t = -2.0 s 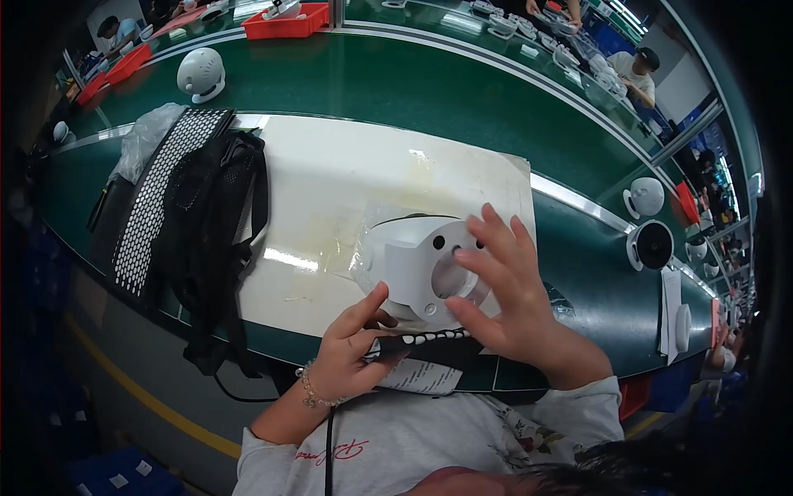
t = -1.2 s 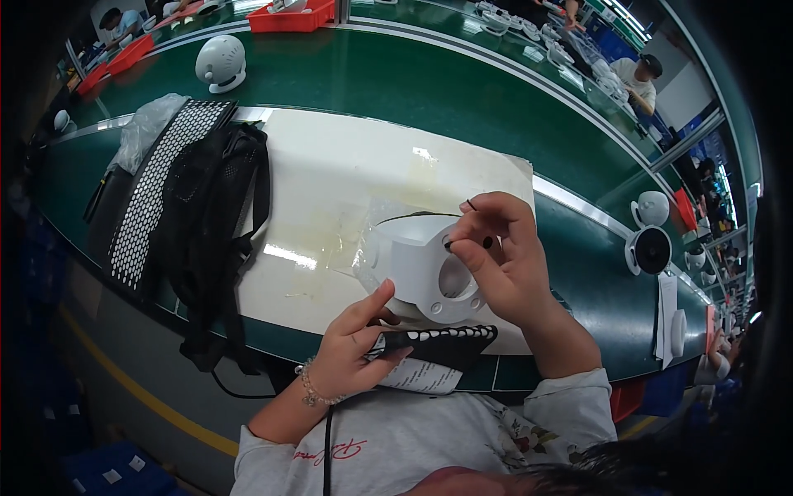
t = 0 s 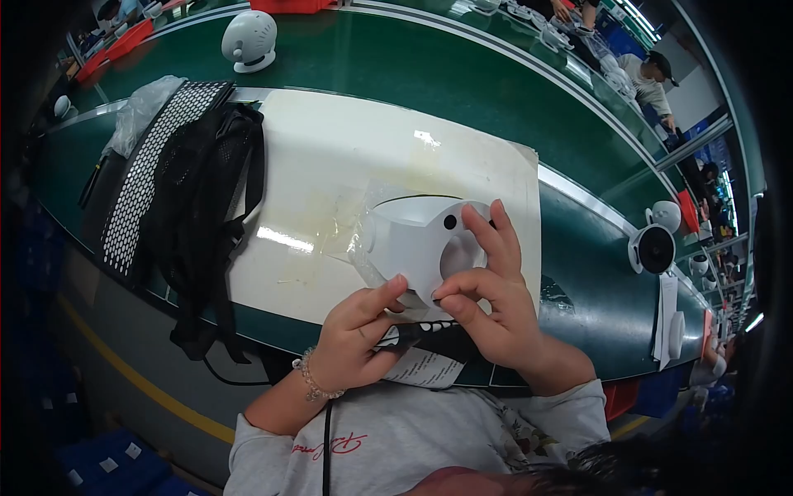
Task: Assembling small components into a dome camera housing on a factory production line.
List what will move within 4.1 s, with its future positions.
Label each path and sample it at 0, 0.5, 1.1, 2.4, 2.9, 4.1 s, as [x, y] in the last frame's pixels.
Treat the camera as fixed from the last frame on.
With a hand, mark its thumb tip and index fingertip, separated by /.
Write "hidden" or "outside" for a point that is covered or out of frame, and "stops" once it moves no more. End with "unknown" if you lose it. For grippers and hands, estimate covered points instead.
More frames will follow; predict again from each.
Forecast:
white dome camera housing: [430, 249] [433, 250] [435, 248] [484, 179] [557, 118] [664, 199]
white dome camera housing: [249, 41] [249, 41] [249, 41] [249, 41] [249, 41] [419, 31]
black adhesive pad sheet: [424, 340] [425, 338] [412, 350] [422, 343] [418, 338] [408, 327]
left hand: [398, 337]/[404, 321] [395, 340]/[403, 318] [388, 343]/[407, 323] [384, 344]/[382, 332] [389, 336]/[362, 331] [385, 328]/[387, 294]
right hand: [446, 302]/[445, 298] [446, 333]/[444, 291] [428, 346]/[430, 335] [547, 184]/[525, 171] [534, 153]/[532, 147] [418, 83]/[422, 72]

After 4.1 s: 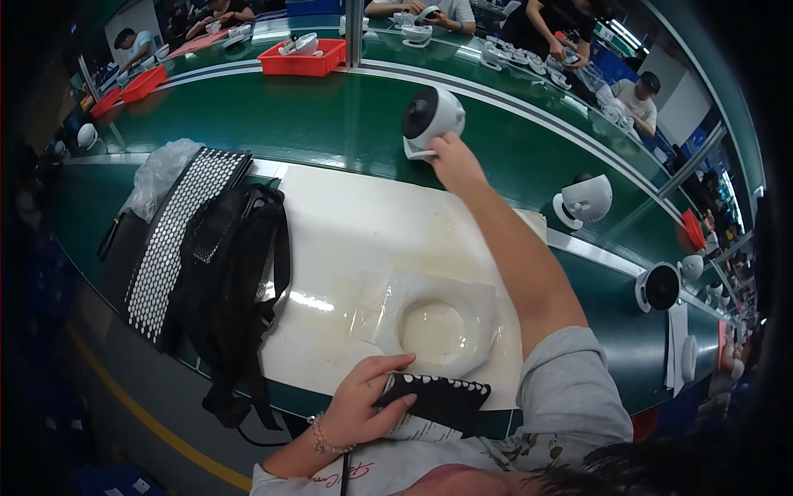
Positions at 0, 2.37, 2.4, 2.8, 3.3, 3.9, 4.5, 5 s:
white dome camera housing: [432, 122] [458, 333] [458, 333] [458, 333] [454, 336] [457, 339] [449, 338] [449, 340]
black adhesive pad sheet: [430, 398] [442, 403] [442, 403] [452, 410] [459, 400] stops
left hand: [409, 399]/[411, 370] [415, 404]/[412, 398] [416, 405]/[412, 399] [424, 412]/[421, 399] [420, 411]/[430, 395] [423, 411]/[437, 396] [425, 410]/[440, 394] [428, 405]/[432, 395]
right hand: [428, 157]/[432, 145] [489, 390]/[499, 386] [490, 392]/[499, 390] [487, 399]/[532, 396] [493, 303]/[518, 222] [494, 327]/[522, 282] [464, 324]/[454, 288] [473, 338]/[459, 326]

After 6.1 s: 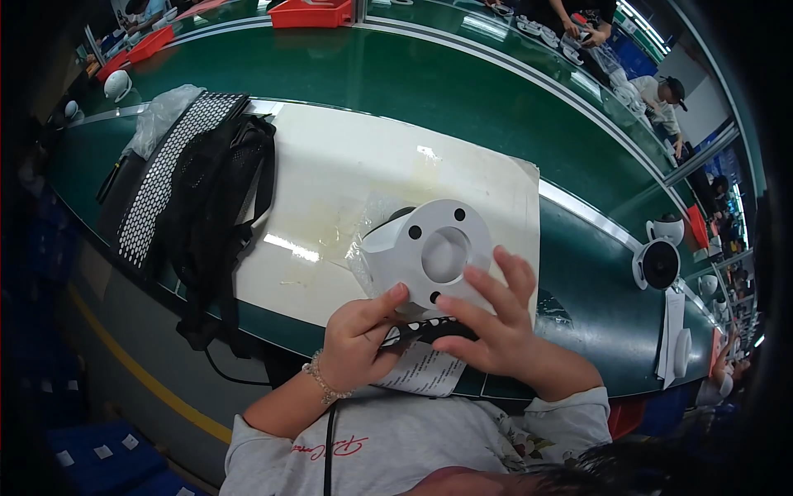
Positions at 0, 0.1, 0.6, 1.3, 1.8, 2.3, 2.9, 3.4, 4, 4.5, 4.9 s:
white dome camera housing: [429, 257] [429, 256] [432, 255] [433, 253] [562, 210] [613, 141] [668, 199] stops
white dome camera housing: [655, 264] [655, 264] [655, 264] [655, 264] [655, 264] [655, 264] [657, 263] [615, 229] [435, 262] [432, 253] [432, 253]
left hand: [398, 337]/[399, 325] [395, 338]/[398, 326] [389, 341]/[396, 327] [395, 337]/[386, 331] [398, 344]/[401, 330] [399, 334]/[395, 322] [398, 339]/[399, 321] [398, 337]/[399, 323] [396, 344]/[398, 327] [387, 333]/[374, 307] [384, 338]/[372, 323]
right hand: [440, 336]/[440, 309] [436, 341]/[431, 319] [438, 346]/[436, 341] [477, 298]/[480, 278] [522, 230]/[507, 220] [547, 177]/[551, 173] [624, 262]/[637, 264] [624, 229]/[630, 217] [436, 222]/[425, 189] [460, 330]/[477, 300] [469, 322]/[484, 302]

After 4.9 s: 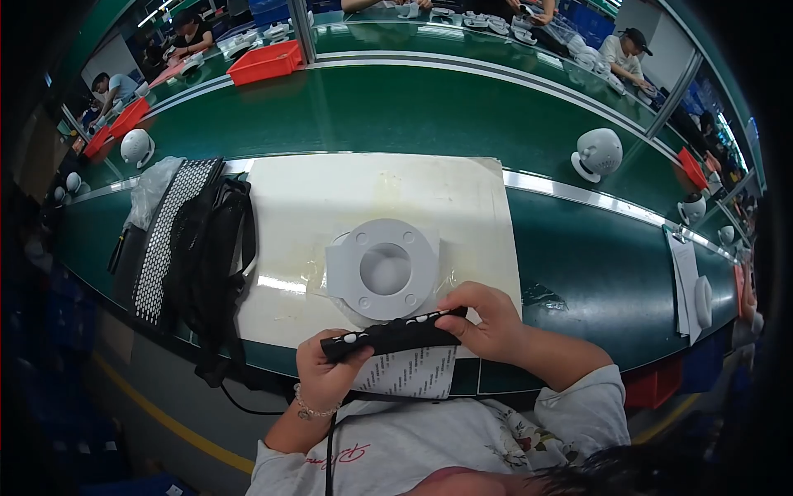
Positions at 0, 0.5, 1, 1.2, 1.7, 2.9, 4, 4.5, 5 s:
black adhesive pad sheet: [396, 340] [393, 345] [394, 349] [405, 346] [413, 339] [420, 348] [406, 346] [403, 353] [411, 348]
left hand: [369, 352]/[355, 341] [377, 352]/[362, 350] [380, 354]/[368, 355] [381, 356]/[370, 354] [387, 346]/[374, 333] [391, 355]/[386, 344] [390, 348]/[384, 338] stops
right hand: [440, 325]/[446, 304] [435, 345]/[443, 346] [433, 344]/[434, 344] [449, 311]/[460, 295] [429, 247]/[425, 189] [396, 252]/[390, 215] [412, 311]/[401, 301] [422, 330]/[403, 312] [434, 326]/[435, 319]

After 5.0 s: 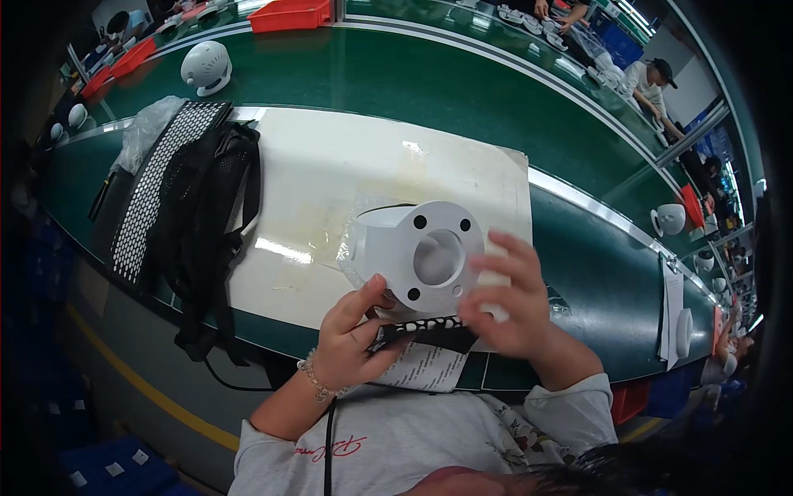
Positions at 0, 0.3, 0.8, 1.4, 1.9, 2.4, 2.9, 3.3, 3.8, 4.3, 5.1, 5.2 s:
white dome camera housing: [419, 258] [421, 254] [434, 257] [557, 139] [695, 207] stops
black adhesive pad sheet: [425, 337] [427, 335] [433, 338] [426, 336] [420, 331] [361, 329] [349, 326] [370, 329] [398, 334] [399, 332] [381, 325] [378, 324]
left hand: [400, 334]/[393, 323] [400, 332]/[385, 326] [400, 338]/[390, 326] [392, 339]/[383, 327] [390, 333]/[387, 313] [382, 333]/[383, 312] [372, 331]/[371, 306] [378, 332]/[378, 308] [394, 335]/[386, 322] [395, 335]/[388, 318] [392, 340]/[389, 317] [390, 339]/[387, 317]
right hand: [460, 318]/[464, 311] [469, 305]/[469, 291] [479, 281]/[478, 250] [531, 167]/[533, 158] [522, 149]/[518, 146] [648, 429]/[618, 418] [640, 438]/[618, 419] [652, 431]/[628, 413] [663, 433]/[621, 413] [619, 443]/[577, 415] [610, 430]/[547, 453] [610, 429]/[548, 451]

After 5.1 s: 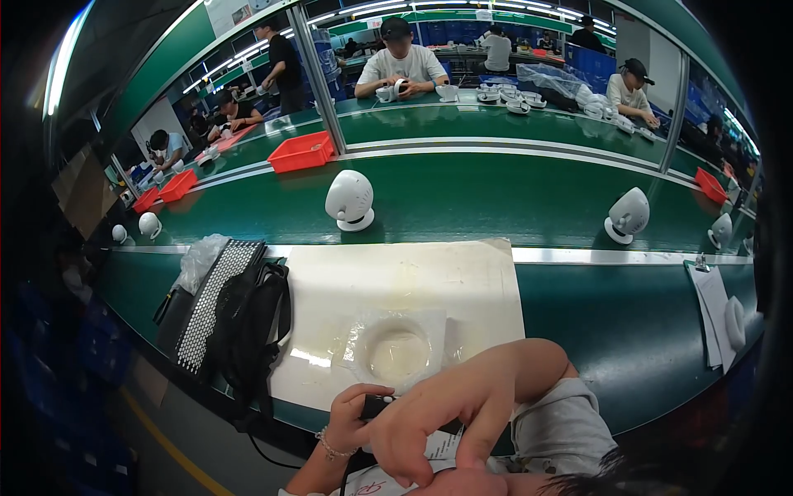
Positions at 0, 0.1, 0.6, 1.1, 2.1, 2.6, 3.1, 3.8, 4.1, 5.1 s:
white dome camera housing: [349, 200] [349, 200] [349, 200] [349, 200] [349, 200] [349, 200] [441, 193] [389, 331] [382, 346] [382, 346]
black adhesive pad sheet: [382, 407] [379, 406] [378, 407] [375, 408] [381, 408] [412, 416] [414, 414] [414, 415] [405, 422] [385, 403]
left hand: [391, 418]/[388, 400] [390, 417]/[387, 400] [390, 416]/[387, 400] [388, 416]/[384, 400] [393, 417]/[389, 404] [389, 416]/[385, 399] [392, 416]/[386, 399] [391, 414]/[387, 401] [379, 420]/[372, 413] [365, 410]/[361, 401]
right hand: [485, 466]/[428, 479] [490, 466]/[434, 479] [462, 475]/[421, 469] [432, 471]/[407, 477] [438, 467]/[417, 466] [373, 271]/[371, 263] [424, 234]/[436, 214] [417, 293]/[414, 270] [415, 327]/[415, 289] [440, 380]/[441, 365]

